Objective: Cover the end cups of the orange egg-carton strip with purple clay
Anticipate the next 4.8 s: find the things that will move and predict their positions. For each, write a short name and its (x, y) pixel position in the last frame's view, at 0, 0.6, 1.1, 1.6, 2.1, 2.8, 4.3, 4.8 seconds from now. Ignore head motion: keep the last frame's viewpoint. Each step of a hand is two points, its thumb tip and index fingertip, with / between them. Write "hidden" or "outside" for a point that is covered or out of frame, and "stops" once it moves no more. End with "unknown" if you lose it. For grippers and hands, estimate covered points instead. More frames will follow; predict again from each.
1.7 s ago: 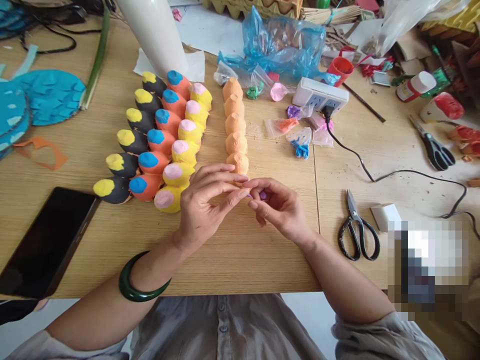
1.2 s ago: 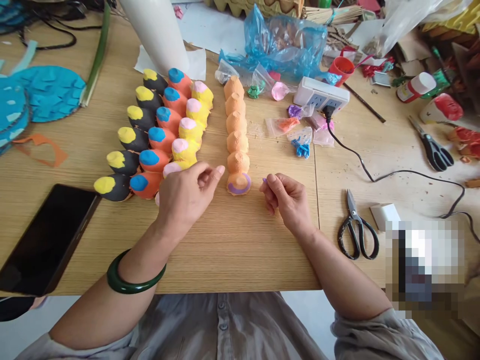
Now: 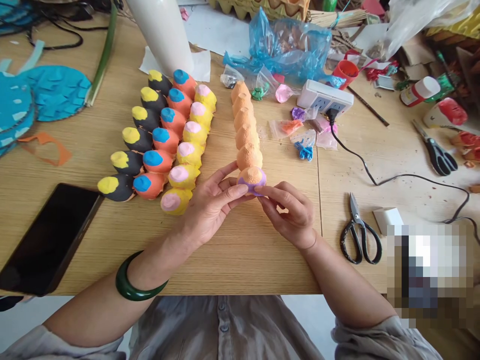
orange egg-carton strip: (247, 135) (249, 137) (255, 142) (283, 125) (309, 141) (310, 155) (303, 153) (299, 150)
small lump of purple clay: (259, 190) (263, 198) (266, 205) (273, 224) hidden hidden hidden hidden
left hand: (247, 184)/(246, 161) (255, 195)/(245, 162) (256, 200)/(232, 146) (263, 223)/(262, 164) (269, 225)/(274, 169) (267, 208)/(264, 180) (268, 203)/(272, 191) (264, 203)/(272, 193)
right hand: (262, 196)/(250, 190) (261, 202)/(246, 195) (276, 175)/(263, 193) (276, 188)/(265, 190) (283, 179)/(286, 197) (279, 179)/(285, 202) (277, 179)/(282, 200) (279, 176)/(285, 197)

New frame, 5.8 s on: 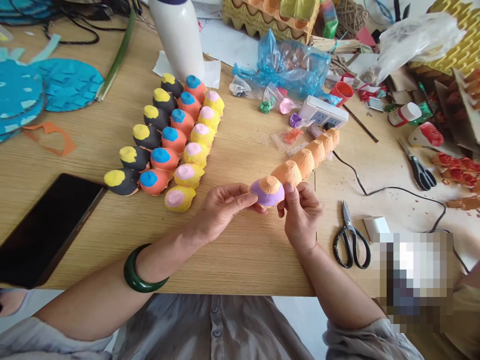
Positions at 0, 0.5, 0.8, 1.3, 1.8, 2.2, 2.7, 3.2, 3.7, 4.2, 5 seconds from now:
orange egg-carton strip: (308, 159) (311, 158) (310, 158) (306, 164) (317, 163) (321, 166) (331, 166) (317, 164) (325, 169) (324, 165) (321, 162)
left hand: (257, 194)/(261, 204) (256, 192)/(262, 201) (255, 186)/(260, 201) (262, 198)/(262, 193) (267, 207)/(263, 193) (266, 202)/(258, 193) (266, 199)/(261, 192) (262, 198)/(267, 187) (265, 201)/(262, 189) (265, 197)/(263, 189) (265, 205)/(273, 200)
right hand: (286, 182)/(285, 203) (286, 183)/(286, 203) (286, 184)/(285, 204) (280, 182)/(281, 204) (282, 182)/(282, 204) (278, 189)/(277, 207) (275, 192)/(275, 208) (280, 183)/(280, 203) (276, 190)/(274, 207) (277, 189)/(275, 206) (285, 179)/(285, 202)

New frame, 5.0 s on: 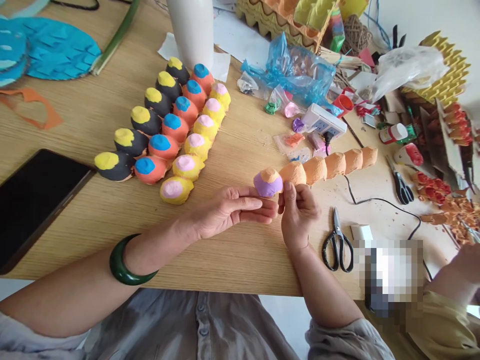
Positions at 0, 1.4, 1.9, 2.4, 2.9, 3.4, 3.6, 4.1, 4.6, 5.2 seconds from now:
orange egg-carton strip: (324, 168) (317, 172) (311, 167) (306, 164) (305, 164) (301, 162) (298, 161) (301, 164) stops
left hand: (267, 204)/(274, 200) (268, 196)/(268, 199) (260, 186)/(268, 191) (258, 183)/(263, 192) (256, 181)/(262, 195) (256, 179)/(263, 197) (256, 182)/(263, 203) (266, 204)/(276, 194) (268, 201)/(274, 205) (263, 195)/(273, 203)
right hand: (287, 181)/(284, 203) (279, 186)/(276, 205) (288, 180)/(284, 201) (284, 184)/(280, 203) (282, 186)/(279, 204) (279, 190)/(276, 205) (281, 189)/(276, 204) (285, 184)/(281, 202) stops

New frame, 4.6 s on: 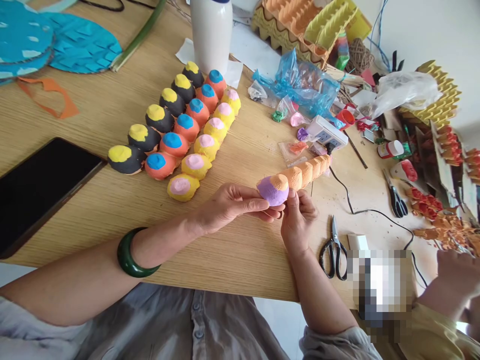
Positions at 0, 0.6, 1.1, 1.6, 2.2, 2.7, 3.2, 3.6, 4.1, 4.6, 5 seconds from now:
orange egg-carton strip: (307, 173) (310, 174) (310, 174) (316, 177) (323, 175) (332, 170) (313, 162) (308, 153) (288, 150) (278, 144) (275, 127)
left hand: (274, 204)/(279, 208) (270, 198)/(277, 207) (274, 200)/(277, 206) (274, 208)/(276, 201) (277, 210)/(273, 198) (260, 178)/(268, 173) (264, 192)/(267, 165) (263, 182)/(268, 192) (263, 178)/(262, 199) (249, 171)/(252, 177) (244, 166)/(251, 169)
right hand: (290, 189)/(284, 207) (290, 187)/(285, 208) (287, 187)/(283, 208) (286, 190)/(281, 209) (278, 197)/(273, 205) (279, 195)/(276, 202) (293, 186)/(283, 208) (279, 190)/(275, 199) (272, 187)/(265, 192) (277, 188)/(276, 179) (288, 179)/(280, 180)

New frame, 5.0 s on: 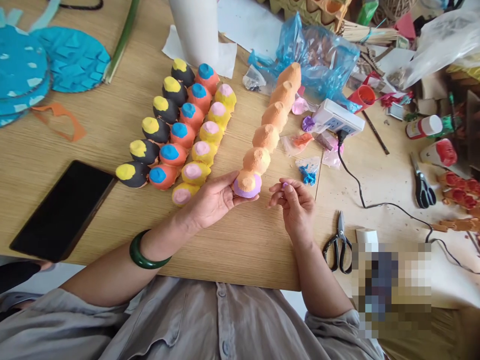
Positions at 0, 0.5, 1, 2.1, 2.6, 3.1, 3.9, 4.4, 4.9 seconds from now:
small lump of purple clay: (286, 185) (275, 197) (261, 201) (265, 199) hidden hidden (282, 195) (279, 193) (278, 192)
left hand: (241, 171)/(247, 175) (238, 173)/(247, 174) (240, 172)/(248, 176) (241, 177)/(244, 187) (242, 177)/(247, 183) (240, 174)/(248, 179) (235, 174)/(242, 176) (231, 168)/(235, 171) (232, 167)/(235, 171)
right hand: (286, 184)/(279, 182) (271, 193)/(272, 195) (257, 202)/(253, 198) (264, 197)/(258, 201) (264, 196)/(259, 200) (270, 191)/(260, 197) (285, 183)/(263, 187) (285, 189)/(265, 182) (280, 191)/(265, 189)

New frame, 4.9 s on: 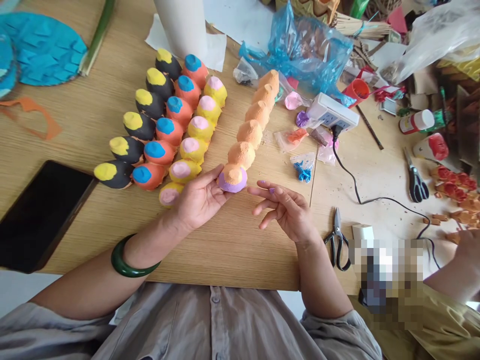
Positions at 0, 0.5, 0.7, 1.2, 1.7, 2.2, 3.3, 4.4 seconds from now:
orange egg-carton strip: (254, 124) (254, 124) (254, 124) (254, 125) (255, 125) (254, 126) (255, 127) (263, 142)
left hand: (223, 165)/(227, 168) (223, 165)/(226, 166) (223, 165)/(228, 166) (222, 166)/(227, 166) (224, 165)/(228, 167) (223, 166)/(228, 168) (223, 167)/(229, 166) (245, 182)/(238, 194)
right hand: (274, 188)/(258, 186) (266, 191)/(267, 191) (268, 191)/(265, 183) (277, 182)/(279, 198) (275, 185)/(267, 184) (277, 184)/(266, 185) (272, 187)/(265, 187) (267, 188)/(267, 195)

